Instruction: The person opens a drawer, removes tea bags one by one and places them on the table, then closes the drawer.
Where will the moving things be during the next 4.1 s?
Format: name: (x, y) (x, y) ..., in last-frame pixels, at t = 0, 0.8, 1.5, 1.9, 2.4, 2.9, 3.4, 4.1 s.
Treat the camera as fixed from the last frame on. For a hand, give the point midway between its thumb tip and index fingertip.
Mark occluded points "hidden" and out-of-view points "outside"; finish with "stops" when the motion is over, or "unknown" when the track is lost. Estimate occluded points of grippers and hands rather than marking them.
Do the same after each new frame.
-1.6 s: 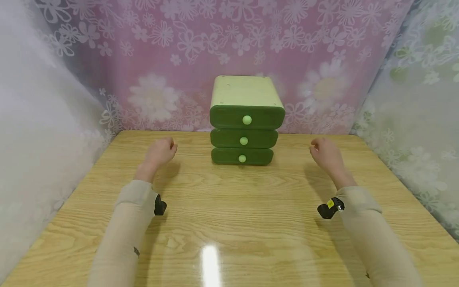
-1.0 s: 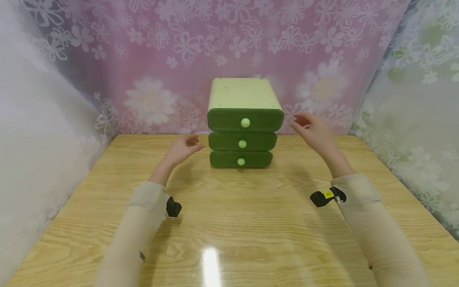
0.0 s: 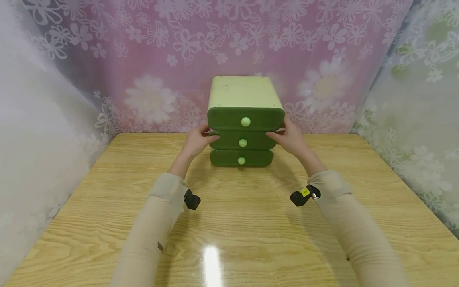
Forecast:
green three-drawer cabinet: (245, 120) (245, 123) (246, 129) (247, 133) (247, 132) stops
green drawer with round knob: (246, 119) (246, 123) (247, 130) (248, 135) (248, 136) (249, 136) (250, 137) (253, 146)
left hand: (221, 131) (223, 135) (221, 142) (220, 146) stops
right hand: (274, 126) (276, 129) (277, 136) (279, 142) (293, 136) (251, 146) (252, 139) (254, 154)

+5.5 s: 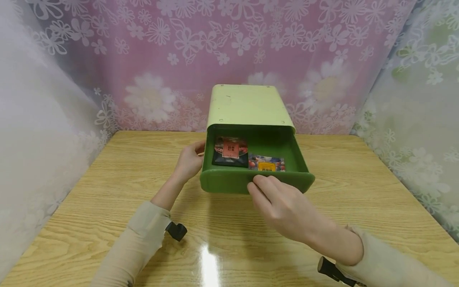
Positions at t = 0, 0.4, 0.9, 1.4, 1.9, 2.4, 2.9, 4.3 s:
tea bag with orange label: (267, 165) (267, 165) (267, 165) (267, 165) (265, 173) (268, 172) (272, 172) (332, 131)
right hand: (257, 187) (256, 196) (261, 203) (279, 162) (272, 165) (274, 164) (280, 165) (344, 126)

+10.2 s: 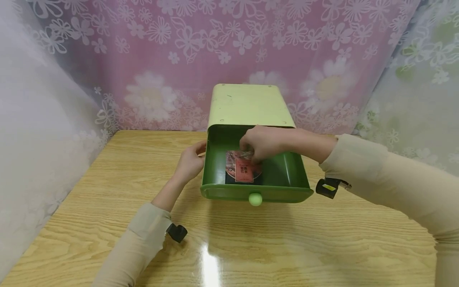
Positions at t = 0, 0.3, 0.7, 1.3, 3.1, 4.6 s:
tea bag with red label: (244, 169) (251, 168) (273, 144) (340, 126) hidden (315, 162)
right hand: (255, 158) (266, 159) (286, 136) (354, 121) unknown

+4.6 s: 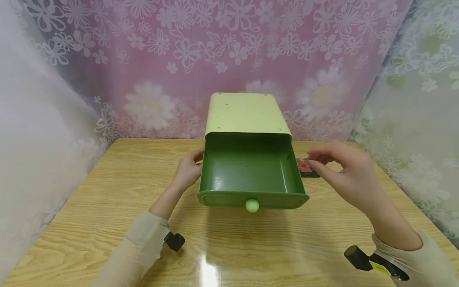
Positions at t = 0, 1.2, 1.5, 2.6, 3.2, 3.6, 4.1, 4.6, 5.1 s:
green drawer with round knob: (252, 174) (252, 174) (252, 173) (252, 170) (252, 167) (252, 165) (253, 163) (252, 161) (252, 158)
right hand: (311, 158) (257, 214) (254, 209) (251, 205) (251, 196) (252, 189) (252, 184) (251, 179) (251, 171)

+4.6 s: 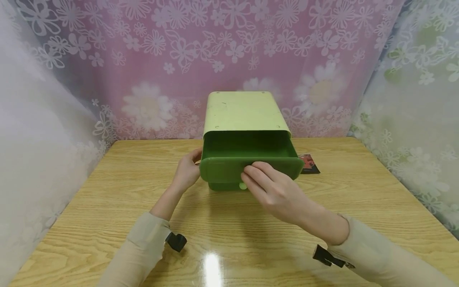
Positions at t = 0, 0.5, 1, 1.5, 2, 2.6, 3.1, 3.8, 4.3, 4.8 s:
green drawer with round knob: (250, 159) (250, 156) (250, 154) (249, 152) (249, 151) (249, 149) (248, 147) (248, 145) stops
right hand: (249, 177) (249, 169) (248, 164) (248, 160) (249, 157) (250, 155) (250, 152) (250, 148) stops

